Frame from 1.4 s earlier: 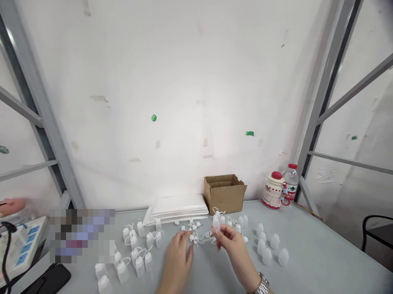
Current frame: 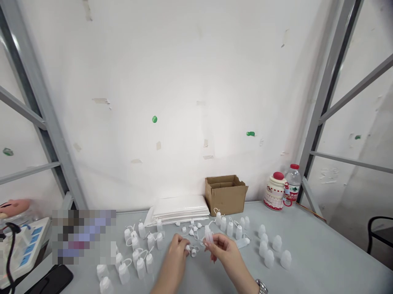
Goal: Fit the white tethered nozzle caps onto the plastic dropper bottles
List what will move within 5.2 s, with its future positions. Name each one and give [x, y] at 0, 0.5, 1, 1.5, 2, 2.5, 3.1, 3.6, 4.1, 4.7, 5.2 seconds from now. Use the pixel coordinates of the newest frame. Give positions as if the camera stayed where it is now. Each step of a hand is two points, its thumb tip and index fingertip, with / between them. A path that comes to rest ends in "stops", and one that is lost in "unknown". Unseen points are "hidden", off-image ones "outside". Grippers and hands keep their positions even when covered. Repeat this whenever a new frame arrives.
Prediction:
translucent plastic dropper bottle: [209, 237] [207, 238] [205, 243] [202, 249] [198, 254] [200, 255] [200, 254] stops
white nozzle cap: [187, 247] [186, 243] [184, 237] [187, 240] [192, 242] stops
left hand: [186, 249]/[192, 247] [181, 252]/[190, 247] [188, 237]/[189, 234] [188, 239]/[188, 236] [192, 238]/[193, 233] [194, 239]/[196, 239] [194, 238]/[196, 237] [196, 241]/[200, 240] [194, 237]/[197, 235] [195, 239]/[189, 251] [191, 235]/[190, 232]
right hand: [205, 240]/[206, 244] [203, 242]/[204, 246] [200, 248]/[202, 249] [201, 257]/[200, 256] [198, 266]/[195, 263] [201, 264]/[198, 259] [202, 261]/[198, 255] [203, 261]/[199, 251] [201, 249]/[198, 259] [204, 246]/[197, 259] [200, 249]/[197, 257]

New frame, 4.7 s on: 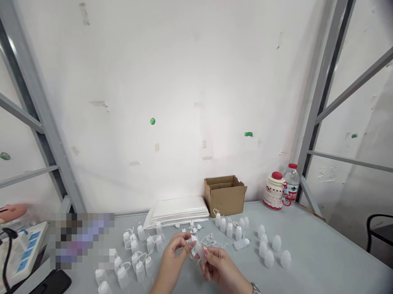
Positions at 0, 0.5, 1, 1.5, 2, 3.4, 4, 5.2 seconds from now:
white nozzle cap: [194, 241] [194, 244] [192, 246] [194, 238] [192, 246] [192, 244] [192, 245] [192, 250]
left hand: [194, 241]/[188, 253] [190, 237]/[190, 234] [191, 241]/[192, 238] [196, 248]/[195, 232] [191, 241]/[194, 240] [186, 238]/[185, 230] [181, 235]/[181, 231] [189, 238]/[193, 241]
right hand: [204, 248]/[197, 261] [199, 251]/[197, 259] [203, 244]/[197, 261] [202, 248]/[202, 256] [203, 245]/[197, 262] [201, 249]/[195, 261] [198, 252]/[198, 259] [197, 256]/[200, 264]

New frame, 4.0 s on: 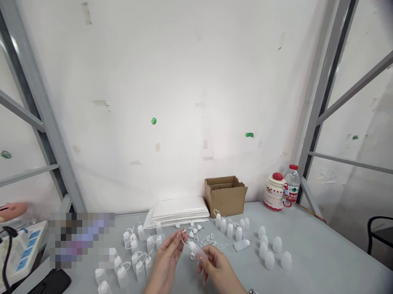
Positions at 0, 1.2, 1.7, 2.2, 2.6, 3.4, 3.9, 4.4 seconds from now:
translucent plastic dropper bottle: [198, 253] [199, 257] [205, 256] [227, 231] [226, 235] stops
white nozzle cap: [192, 246] [193, 250] [203, 253] [227, 227] [226, 230] stops
translucent plastic dropper bottle: [247, 224] [247, 224] [247, 224] [247, 224] [247, 224] [247, 224] [247, 222] [237, 215]
left hand: [182, 235]/[181, 231] [189, 239]/[193, 242] [195, 241]/[199, 240] [196, 261]/[200, 255] [192, 258]/[197, 258] [196, 260]/[197, 254] [190, 251]/[190, 247] [192, 257]/[197, 259]
right hand: [198, 253]/[198, 260] [197, 256]/[200, 264] [200, 255]/[198, 256] [226, 228]/[224, 226] [227, 233]/[223, 229] [252, 220]/[245, 213] [250, 221]/[245, 222] [242, 215]/[240, 213]

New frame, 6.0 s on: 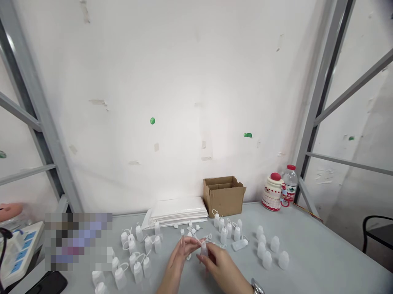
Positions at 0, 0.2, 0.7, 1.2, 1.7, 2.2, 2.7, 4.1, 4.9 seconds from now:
translucent plastic dropper bottle: [204, 249] [203, 252] [199, 252] [198, 255] [198, 254] [197, 254] [197, 257] [208, 239] [207, 240]
thin white cap tether: [193, 244] [195, 262] [193, 256] [187, 262] [186, 265] [186, 259] [185, 256] [198, 244] [197, 244]
left hand: [184, 238]/[196, 244] [182, 238]/[192, 240] [196, 247]/[200, 239] [197, 249]/[202, 246] [197, 247]/[204, 250] [192, 248]/[201, 248] [192, 249]/[200, 247] [185, 238]/[188, 236] [189, 250]/[190, 247]
right hand: [201, 257]/[202, 262] [199, 261]/[201, 265] [197, 262]/[193, 255] [192, 262]/[194, 269] [194, 261]/[197, 274] [196, 260]/[194, 271] [197, 261]/[194, 273] [203, 244]/[202, 244] [201, 245]/[201, 243]

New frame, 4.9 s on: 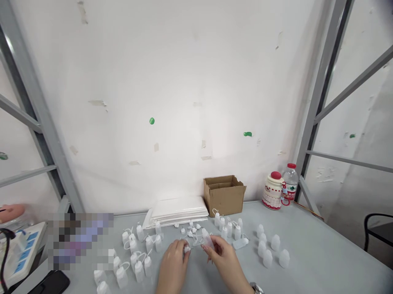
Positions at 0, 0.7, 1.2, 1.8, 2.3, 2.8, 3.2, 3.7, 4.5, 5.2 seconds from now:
translucent plastic dropper bottle: [207, 239] [196, 257] [199, 254] [201, 250] [201, 250] [200, 251] [198, 254] [200, 252] [202, 252] [199, 252]
white nozzle cap: [187, 248] [188, 239] [191, 242] stops
thin white cap tether: [198, 243] [183, 264] [184, 262] [196, 259] [195, 259] [194, 257] [187, 255] [186, 262] [194, 258] [195, 259]
left hand: [190, 249]/[191, 246] [187, 236]/[190, 234] [192, 241]/[194, 240] [192, 241]/[193, 237] [191, 240]/[193, 237] [192, 242]/[194, 238] [189, 240]/[191, 237] [191, 241]/[193, 239] stops
right hand: [202, 244]/[202, 242] [197, 256]/[195, 268] [194, 256]/[198, 260] [202, 248]/[200, 252] [205, 237]/[203, 254] [205, 237]/[202, 263] [201, 243]/[200, 258] [200, 251]/[202, 259] [204, 238]/[198, 255] [202, 243]/[201, 263]

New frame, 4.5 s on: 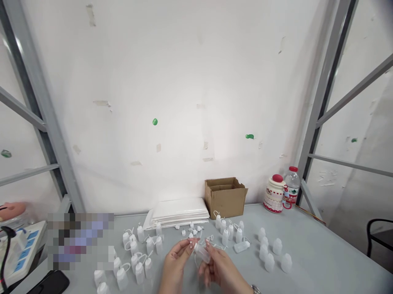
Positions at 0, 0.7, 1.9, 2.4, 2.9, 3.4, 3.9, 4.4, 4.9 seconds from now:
translucent plastic dropper bottle: [203, 254] [200, 255] [201, 252] [201, 255] [201, 254] [199, 255] [197, 258] [248, 219] [255, 220]
white nozzle cap: [196, 247] [195, 245] [196, 242] [193, 246] [194, 245] [194, 248] [192, 249] [245, 214] [253, 215]
thin white cap tether: [195, 261] [196, 261] [186, 239] [189, 237] [190, 238] [192, 240] [194, 240] [246, 208] [252, 210]
left hand: [193, 243]/[194, 241] [193, 242]/[194, 243] [182, 237]/[185, 232] [186, 237]/[188, 238] [187, 238]/[190, 240] [190, 239]/[192, 243] [191, 240]/[191, 241] [204, 265]/[205, 252] [194, 262]/[197, 256]
right hand: [205, 240]/[199, 257] [204, 245]/[202, 266] [207, 241]/[200, 264] [205, 245]/[200, 267] [204, 245]/[202, 265] [203, 247]/[202, 265] [197, 255]/[197, 264] [240, 216]/[241, 216] [252, 217]/[251, 215]

